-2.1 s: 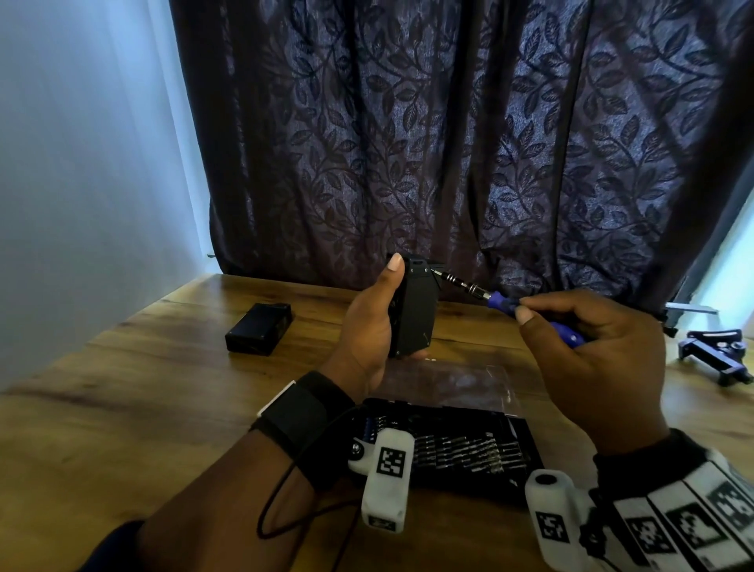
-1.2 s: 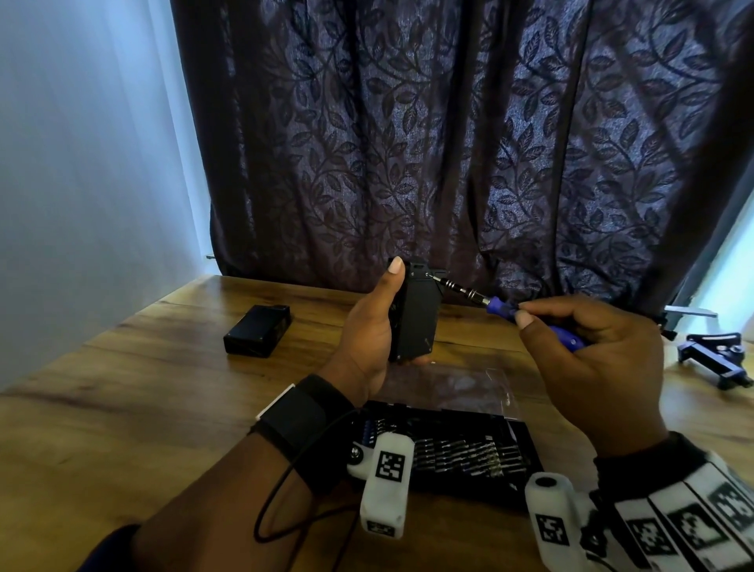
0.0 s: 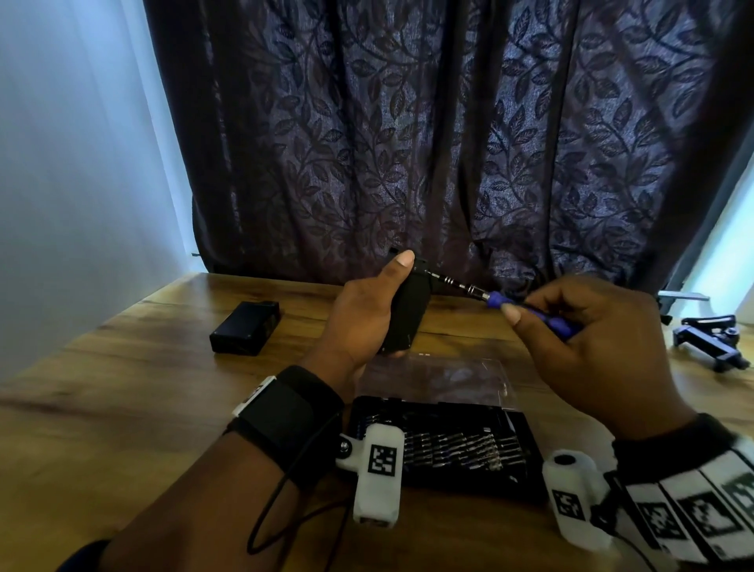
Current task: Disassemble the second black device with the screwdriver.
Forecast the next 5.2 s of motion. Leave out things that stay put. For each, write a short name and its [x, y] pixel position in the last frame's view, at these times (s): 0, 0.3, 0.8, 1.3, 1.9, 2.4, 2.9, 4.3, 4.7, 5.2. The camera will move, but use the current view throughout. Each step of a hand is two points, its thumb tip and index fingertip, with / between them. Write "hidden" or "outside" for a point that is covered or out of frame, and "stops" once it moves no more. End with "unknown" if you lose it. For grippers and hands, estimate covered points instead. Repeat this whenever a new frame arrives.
black rectangular device with corner screws: [408, 305] [410, 308] [411, 312] [413, 314] [414, 316] [415, 320] [415, 319] [417, 318] [413, 314] [421, 316]
blue and black screwdriver: [502, 301] [506, 305] [504, 308] [507, 312] [502, 311] [504, 317] [504, 316] [504, 317] [503, 304] [499, 306]
left hand: [416, 251]/[409, 305] [424, 252]/[408, 305] [426, 256]/[410, 311] [427, 267]/[404, 316] [420, 268]/[404, 321] [422, 271]/[403, 321] [422, 269]/[390, 319] [428, 262]/[411, 322] [403, 253]/[425, 305] [420, 256]/[440, 304]
right hand: [510, 303]/[526, 319] [507, 314]/[526, 316] [504, 319]/[525, 323] [506, 320]/[529, 324] [512, 303]/[527, 333] [512, 304]/[529, 341] [505, 313]/[521, 336] [516, 298]/[538, 347] [513, 297]/[517, 308] [511, 302]/[512, 312]

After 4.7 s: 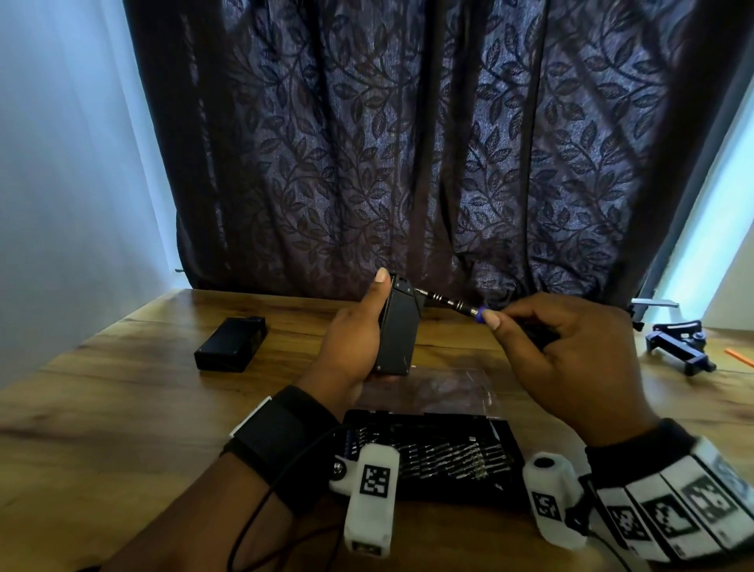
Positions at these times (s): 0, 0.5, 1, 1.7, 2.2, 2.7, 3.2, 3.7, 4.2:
left hand: [387, 268]/[410, 318] [403, 271]/[424, 316] [405, 271]/[422, 313] [409, 272]/[408, 310] [408, 279]/[404, 325] [409, 279]/[379, 331] [414, 278]/[387, 331] [418, 282]/[376, 334] [403, 272]/[382, 335]
right hand: [492, 309]/[496, 319] [490, 313]/[491, 323] [493, 314]/[492, 322] [492, 314]/[493, 323] [486, 321]/[493, 326] [499, 315]/[501, 340] [486, 331]/[496, 326] [487, 326]/[497, 327] [501, 322]/[501, 331]

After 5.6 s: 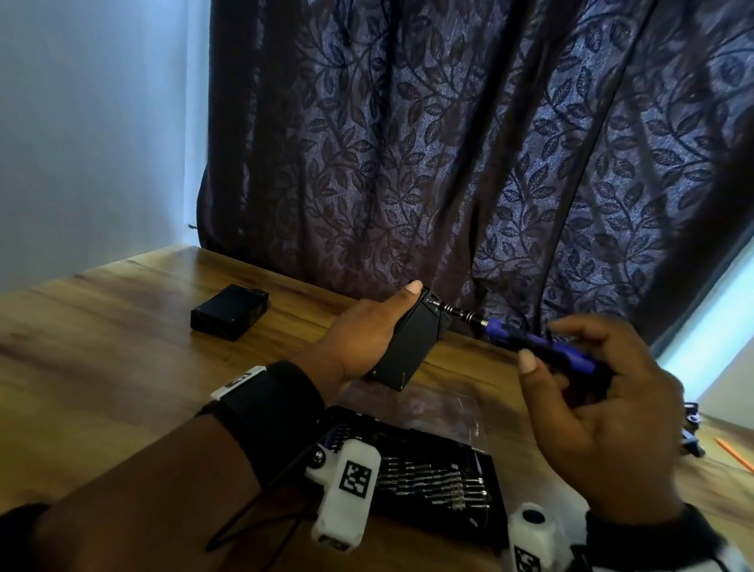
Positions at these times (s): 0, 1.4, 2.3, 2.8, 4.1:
black rectangular device with corner screws: [411, 339] [404, 330] [400, 327] [400, 326] [385, 288]
blue and black screwdriver: [514, 339] [501, 332] [496, 331] [496, 333] [497, 340]
left hand: [425, 279]/[424, 327] [418, 273]/[405, 324] [411, 268]/[396, 327] [412, 270]/[400, 327] [366, 246]/[398, 278]
right hand: [531, 352]/[549, 333] [523, 343]/[526, 335] [523, 340]/[531, 367] [525, 342]/[529, 372] [530, 345]/[529, 345]

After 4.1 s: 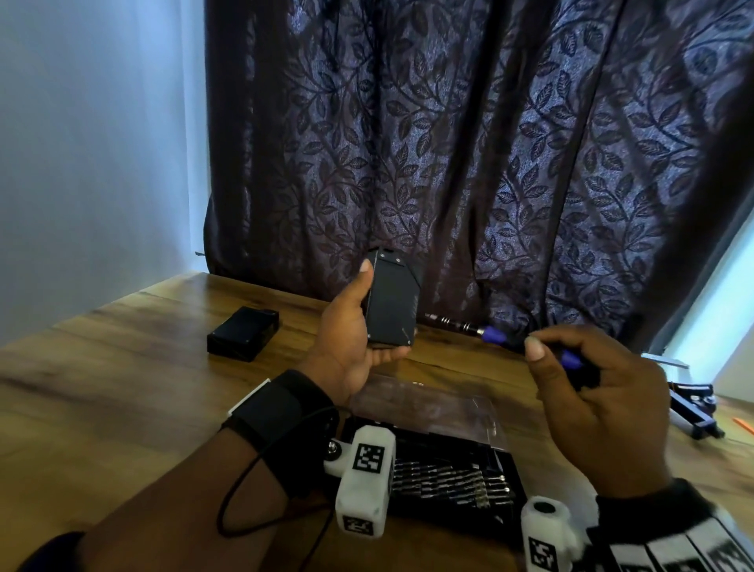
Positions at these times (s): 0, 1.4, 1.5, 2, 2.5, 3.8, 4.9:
blue and black screwdriver: [504, 340] [496, 355] [497, 354] [496, 355] [486, 359] [479, 356] [476, 356]
left hand: [371, 260]/[403, 287] [367, 252]/[408, 275] [368, 252]/[409, 276] [369, 252]/[410, 277] [386, 258]/[414, 280] [374, 256]/[403, 274] [370, 254]/[398, 277]
right hand: [536, 341]/[535, 342] [523, 354]/[518, 359] [527, 353]/[520, 358] [528, 353]/[518, 359] [502, 363]/[498, 362] [506, 344]/[532, 386] [498, 351]/[524, 390]

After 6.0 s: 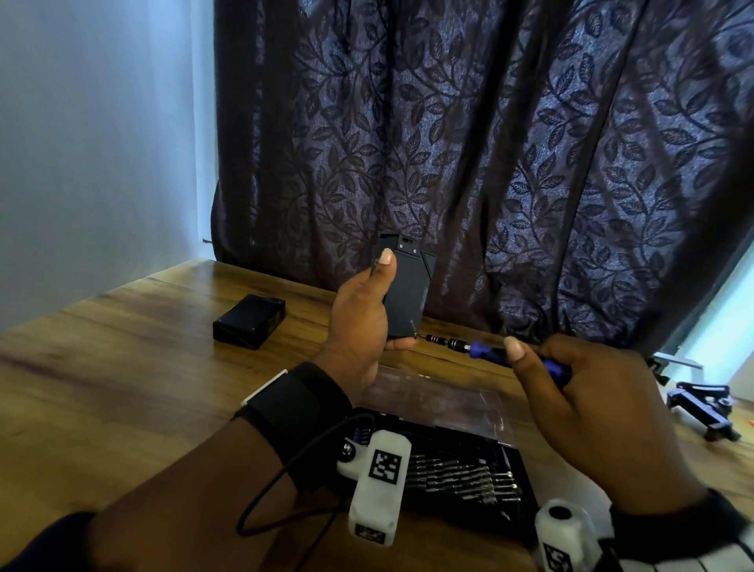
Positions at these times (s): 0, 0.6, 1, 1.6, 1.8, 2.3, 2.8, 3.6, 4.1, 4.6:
black rectangular device with corner screws: [404, 289] [406, 290] [406, 280] [409, 279] [414, 280] stops
blue and black screwdriver: [491, 354] [493, 353] [514, 342] [494, 348] stops
left hand: [386, 250]/[411, 270] [386, 251]/[412, 271] [382, 259]/[410, 269] [365, 256]/[420, 273] [372, 258]/[422, 276] [373, 255]/[422, 278] [386, 257]/[423, 279] [389, 257]/[423, 276] [385, 256]/[418, 274] [384, 253]/[407, 269]
right hand: [514, 344]/[547, 392] [511, 345]/[527, 375] [541, 327]/[558, 376] [522, 353]/[521, 354] [519, 354]/[519, 355] [517, 354]/[516, 359] [509, 368]/[520, 358] [525, 353]/[534, 375] [514, 359]/[533, 367] [505, 368]/[524, 359]

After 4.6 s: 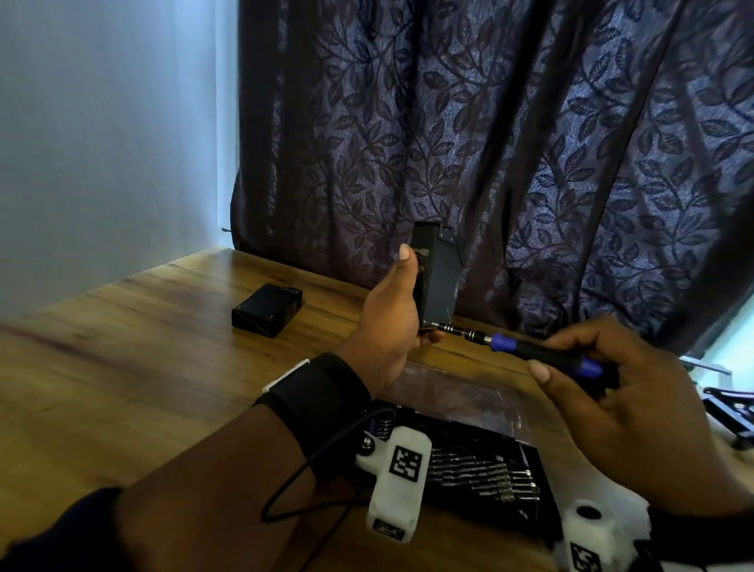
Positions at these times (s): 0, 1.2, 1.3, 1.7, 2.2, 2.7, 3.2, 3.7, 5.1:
black rectangular device with corner screws: [437, 276] [447, 292] [450, 293] [449, 295] [471, 308] [493, 334] [497, 336] [498, 347] [445, 311]
blue and black screwdriver: [518, 348] [534, 355] [535, 354] [534, 354] [595, 310] [551, 320] [545, 336] [544, 334] [553, 328]
left hand: [405, 243]/[427, 261] [421, 259]/[445, 274] [422, 262]/[448, 277] [421, 261]/[447, 273] [474, 289]/[468, 273] [529, 338]/[496, 303] [525, 336]/[501, 316] [465, 269]/[522, 287] [420, 246]/[478, 291]
right hand: [529, 363]/[550, 356] [558, 343]/[560, 374] [545, 361]/[555, 347] [555, 357]/[562, 373] [620, 319]/[601, 344] [548, 335]/[510, 332] [529, 342]/[517, 330] [534, 348]/[529, 330] [568, 338]/[567, 332]

